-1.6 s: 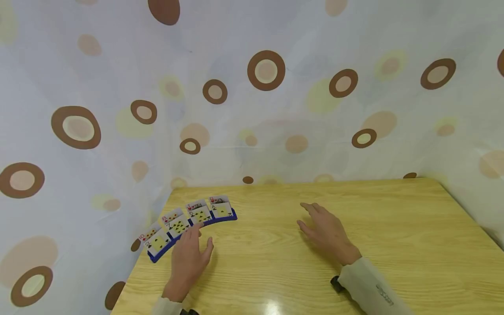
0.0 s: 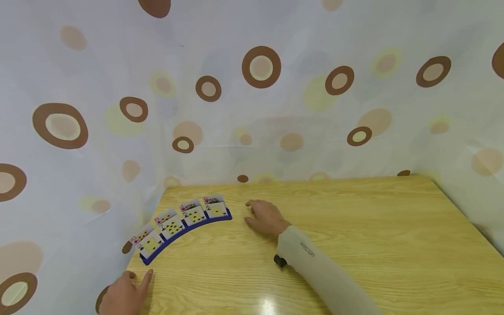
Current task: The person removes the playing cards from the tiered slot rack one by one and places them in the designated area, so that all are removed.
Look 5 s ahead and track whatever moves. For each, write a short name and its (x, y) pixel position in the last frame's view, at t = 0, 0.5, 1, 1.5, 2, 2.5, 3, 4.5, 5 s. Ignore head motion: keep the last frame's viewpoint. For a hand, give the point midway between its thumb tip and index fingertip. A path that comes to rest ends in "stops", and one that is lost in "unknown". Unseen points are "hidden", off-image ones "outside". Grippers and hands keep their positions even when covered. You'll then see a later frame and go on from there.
blue curved tiered card rack: (184, 230) (184, 230) (184, 230) (184, 230) (184, 230) (186, 232) (192, 232) (226, 223) (243, 220)
ace of clubs card: (217, 210) (217, 210) (217, 210) (217, 210) (217, 210) (219, 213) (225, 215) (260, 213) (277, 214)
five of clubs card: (194, 216) (194, 216) (194, 216) (194, 216) (195, 215) (197, 218) (203, 220) (238, 213) (254, 212)
seven of clubs card: (172, 227) (172, 227) (172, 227) (172, 227) (172, 227) (174, 229) (179, 229) (214, 219) (230, 215)
two of clubs card: (150, 244) (150, 244) (150, 244) (150, 244) (151, 243) (151, 244) (157, 244) (192, 230) (208, 225)
left hand: (152, 275) (157, 264) (159, 259) (158, 256) (155, 257) (155, 257) (160, 256) (194, 239) (209, 233)
right hand: (251, 210) (247, 209) (243, 212) (239, 214) (237, 214) (238, 218) (244, 218) (277, 217) (293, 219)

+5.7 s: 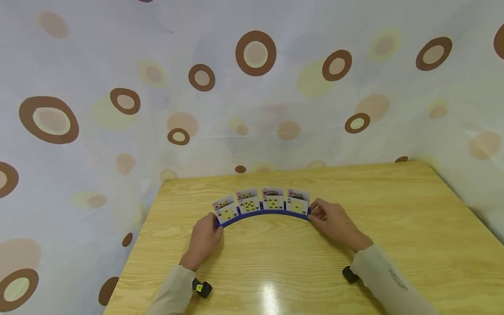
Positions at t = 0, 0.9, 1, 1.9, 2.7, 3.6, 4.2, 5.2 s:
blue curved tiered card rack: (261, 211) (279, 212) stops
ace of clubs card: (297, 206) (316, 208) (316, 209) (316, 209) (318, 208) (319, 208) (318, 209) (296, 237)
five of clubs card: (273, 203) (290, 204) stops
seven of clubs card: (249, 205) (266, 205) stops
two of clubs card: (227, 213) (243, 212) stops
left hand: (227, 221) (242, 219) stops
right hand: (312, 212) (330, 215) (331, 215) (332, 216) (334, 217) (334, 214) (332, 213) (311, 240)

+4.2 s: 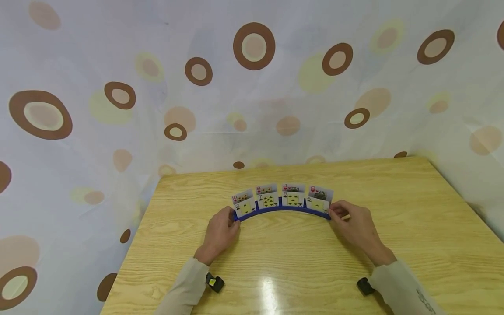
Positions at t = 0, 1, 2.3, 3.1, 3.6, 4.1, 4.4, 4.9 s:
ace of clubs card: (317, 205) (295, 233) (294, 251) stops
right hand: (331, 209) (311, 236) (305, 251) (302, 252) (302, 229) (308, 205) stops

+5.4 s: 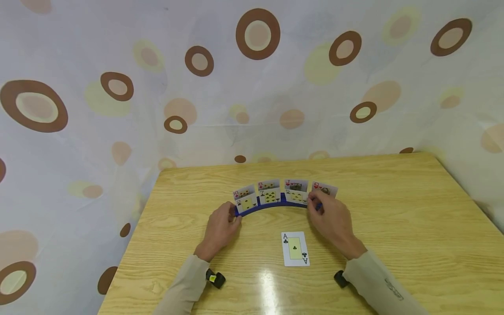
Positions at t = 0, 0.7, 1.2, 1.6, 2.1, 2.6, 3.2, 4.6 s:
five of clubs card: (297, 197) (311, 208) (322, 221) (324, 235) (325, 247) (325, 245) (321, 235) (321, 235)
right hand: (312, 199) (325, 211) (336, 220) (338, 232) (338, 245) (338, 244) (334, 237) (296, 201)

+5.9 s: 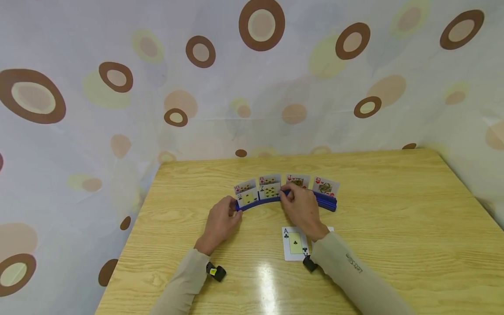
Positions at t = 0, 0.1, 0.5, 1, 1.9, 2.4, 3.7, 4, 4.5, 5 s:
seven of clubs card: (270, 192) (270, 191) (272, 192) (283, 196) (331, 221) (353, 236) (366, 250) stops
right hand: (285, 190) (284, 190) (286, 191) (296, 195) (338, 217) (359, 227) (368, 239) (364, 233) (331, 219) (299, 204)

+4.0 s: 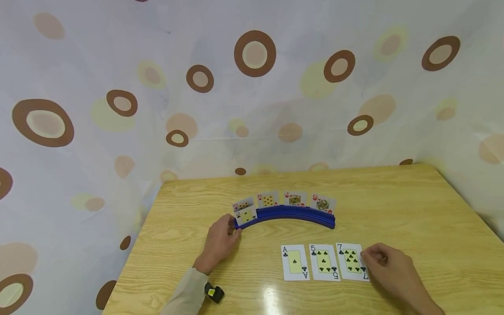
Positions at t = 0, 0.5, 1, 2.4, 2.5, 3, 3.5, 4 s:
two of clubs card: (246, 214) (246, 214) (246, 214) (246, 215) (246, 215) (247, 215) (252, 214) (264, 217)
right hand: (362, 248) (328, 234) (296, 219) (261, 210) (261, 211) (261, 211) (266, 211) (279, 214)

